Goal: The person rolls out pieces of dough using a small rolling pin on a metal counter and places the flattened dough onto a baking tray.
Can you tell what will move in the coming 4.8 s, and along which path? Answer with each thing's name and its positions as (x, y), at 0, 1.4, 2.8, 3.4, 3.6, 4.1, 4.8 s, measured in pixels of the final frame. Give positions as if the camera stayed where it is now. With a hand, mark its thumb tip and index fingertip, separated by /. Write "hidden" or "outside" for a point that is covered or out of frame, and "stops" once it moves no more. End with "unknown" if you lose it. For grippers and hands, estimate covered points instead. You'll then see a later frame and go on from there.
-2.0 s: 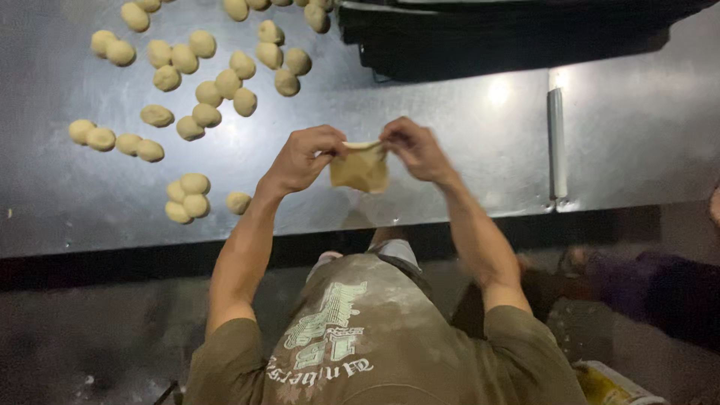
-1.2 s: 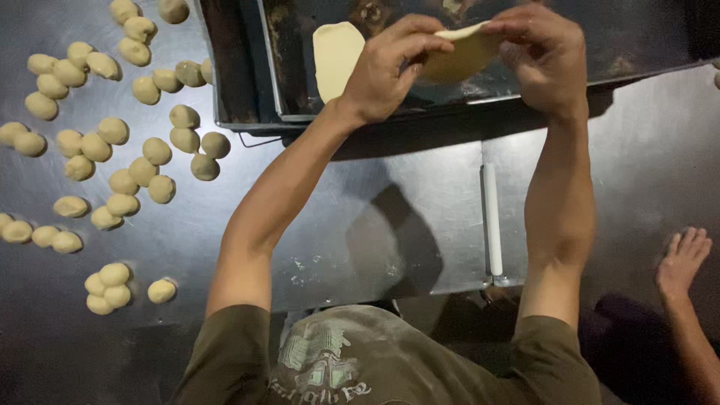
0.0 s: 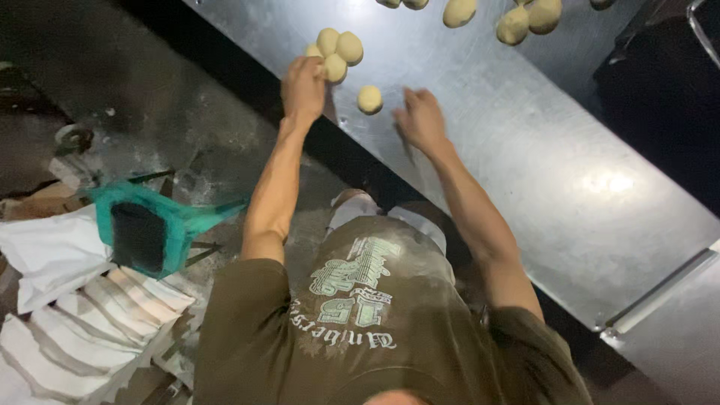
small white rolling pin: (664, 292) (664, 292) (566, 131) (533, 162) (533, 162) (572, 118) (554, 163)
pale dough piece: (369, 99) (472, 150) (498, 141) (504, 139) (503, 138) (494, 152) (505, 150)
left hand: (321, 73)/(320, 61) (440, 164)/(464, 147) (478, 145)/(507, 107) (465, 155)/(469, 131) (468, 159)/(475, 134) (494, 126)/(507, 101) (467, 145)/(490, 128)
right hand: (397, 109)/(404, 92) (470, 186)/(483, 160) (512, 149)/(549, 120) (501, 173)/(532, 153) (503, 172)/(530, 150) (556, 106)/(564, 99) (509, 172)/(539, 152)

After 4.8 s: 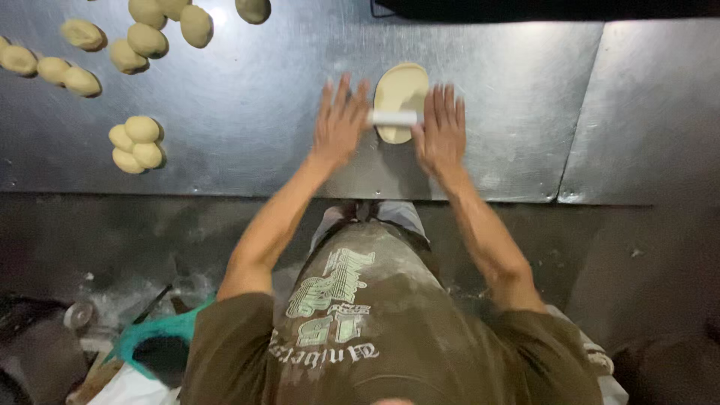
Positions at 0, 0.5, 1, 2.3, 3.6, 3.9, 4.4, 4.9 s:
small white rolling pin: (390, 117) (392, 98) (393, 157) (381, 102) (595, 148) (592, 125) (527, 184) (527, 184)
pale dough piece: (401, 102) (400, 97) (405, 104) (393, 87) (384, 102) (384, 102) (377, 106) (405, 130)
left hand: (362, 117)/(371, 91) (387, 122)/(382, 75) (373, 150)/(379, 139) (367, 103)/(370, 73) (347, 189)/(351, 168) (345, 116)/(341, 97) (376, 56)/(371, 56) (384, 129)/(403, 123)
right hand: (415, 122)/(432, 89) (422, 91)/(441, 60) (423, 157)/(422, 138) (415, 103)/(419, 78) (555, 158)/(581, 147) (541, 114)/(565, 98) (391, 59)/(394, 56) (438, 116)/(423, 108)

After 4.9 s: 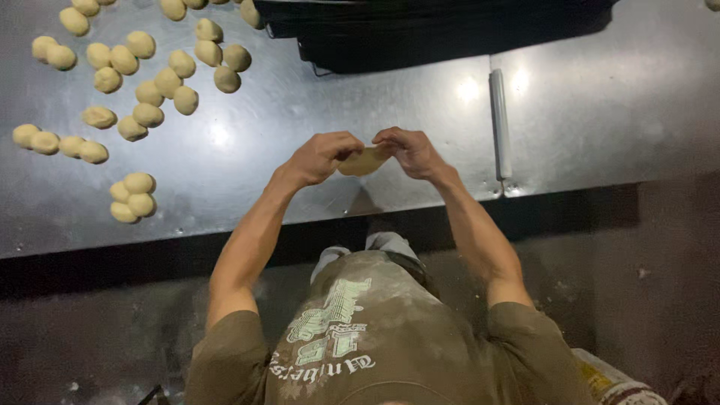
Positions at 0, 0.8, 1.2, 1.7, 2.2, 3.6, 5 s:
small white rolling pin: (501, 124) (501, 124) (501, 124) (501, 124) (501, 124) (501, 124) (471, 140)
pale dough piece: (363, 160) outside outside outside hidden hidden hidden
pale dough piece: (140, 182) (140, 182) (140, 182) (140, 182) (140, 182) (364, 167) (367, 142)
left hand: (344, 157)/(359, 150) outside outside outside (173, 188)/(156, 180) (368, 188)/(368, 159) (355, 168)/(361, 144)
right hand: (389, 146)/(375, 140) outside outside outside (384, 165)/(381, 158) (377, 176)/(382, 147) (476, 163)/(484, 143)

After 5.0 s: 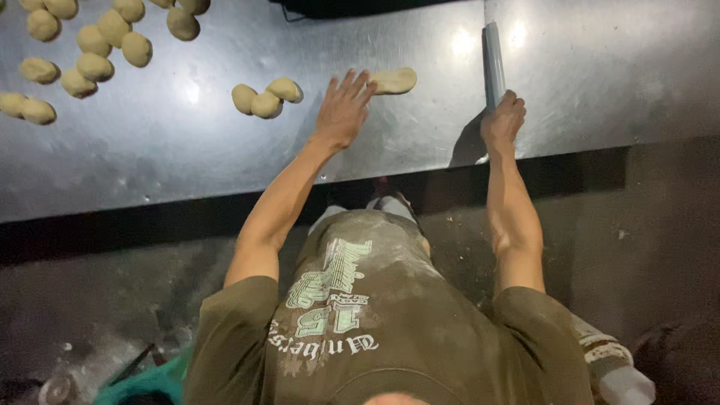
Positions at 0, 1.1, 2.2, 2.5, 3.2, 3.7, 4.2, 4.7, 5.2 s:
small white rolling pin: (495, 85) (374, 93) (386, 99) (382, 125) (386, 77) (384, 103) (377, 87) (378, 141) (367, 68)
pale dough piece: (389, 81) (380, 83) (391, 80) (389, 93) (392, 76) (392, 96) (385, 107) (391, 97) (375, 117)
left hand: (365, 112)/(374, 83) (369, 117)/(364, 76) (374, 129)/(370, 92) (364, 143)/(359, 122) (375, 120)/(368, 70) (366, 126)/(360, 108) (367, 122)/(358, 96) (353, 148)/(363, 134) (361, 101)/(358, 65)
right hand: (497, 113)/(510, 90) (404, 95)/(417, 63) (412, 110)/(426, 81) (412, 132)/(415, 108) (407, 88)/(420, 55) (407, 120)/(417, 90) (410, 78)/(417, 48) (413, 149)/(407, 134) (392, 60)/(401, 36)

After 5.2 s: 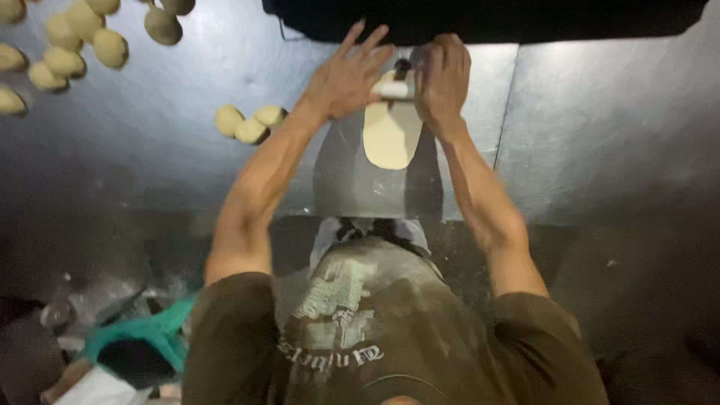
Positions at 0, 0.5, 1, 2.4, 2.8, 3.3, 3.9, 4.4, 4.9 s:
small white rolling pin: (393, 89) (422, 155) (508, 127) stops
pale dough piece: (391, 121) (409, 95) (409, 95) outside outside outside hidden hidden hidden
pale dough piece: (270, 116) (270, 116) (270, 116) (270, 116) (270, 116) (270, 116) (270, 116) (275, 70) (370, 102)
left hand: (379, 105)/(378, 66) (386, 214)/(390, 182) (395, 82)/(395, 59) outside outside outside (219, 114)/(216, 100) (291, 74)/(291, 55) (374, 94)/(382, 87)
right hand: (416, 65)/(428, 39) (444, 160)/(448, 158) (456, 75)/(462, 67) outside outside outside outside (320, 68)/(313, 52) (384, 100)/(386, 86)

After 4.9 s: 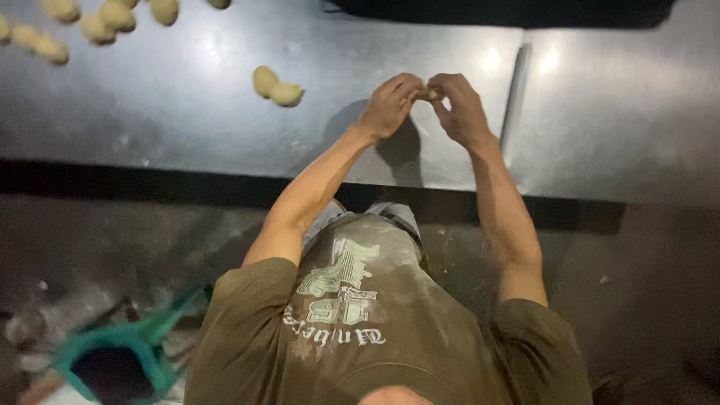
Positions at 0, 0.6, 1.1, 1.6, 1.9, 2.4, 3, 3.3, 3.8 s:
small white rolling pin: (518, 104) (518, 104) (517, 92) (408, 92) (412, 61) (413, 108) (417, 77) (413, 129) (415, 70)
pale dough piece: (428, 94) (410, 97) (414, 93) (408, 97) (412, 93) (415, 91) (414, 101) (419, 95) (415, 105)
left hand: (417, 95)/(424, 89) (385, 122)/(397, 100) (388, 109)/(395, 77) (395, 116)/(398, 68) (393, 87)/(385, 58) (388, 123)/(384, 95) (395, 105)/(393, 74) (386, 139)/(383, 117) (400, 97)/(394, 57)
right hand: (428, 100)/(431, 87) (420, 124)/(419, 95) (516, 129)/(530, 112) (421, 103)/(434, 64) (429, 50)/(444, 20) (431, 121)/(447, 90) (444, 54)/(452, 32) (432, 140)/(444, 115) (426, 66)/(453, 36)

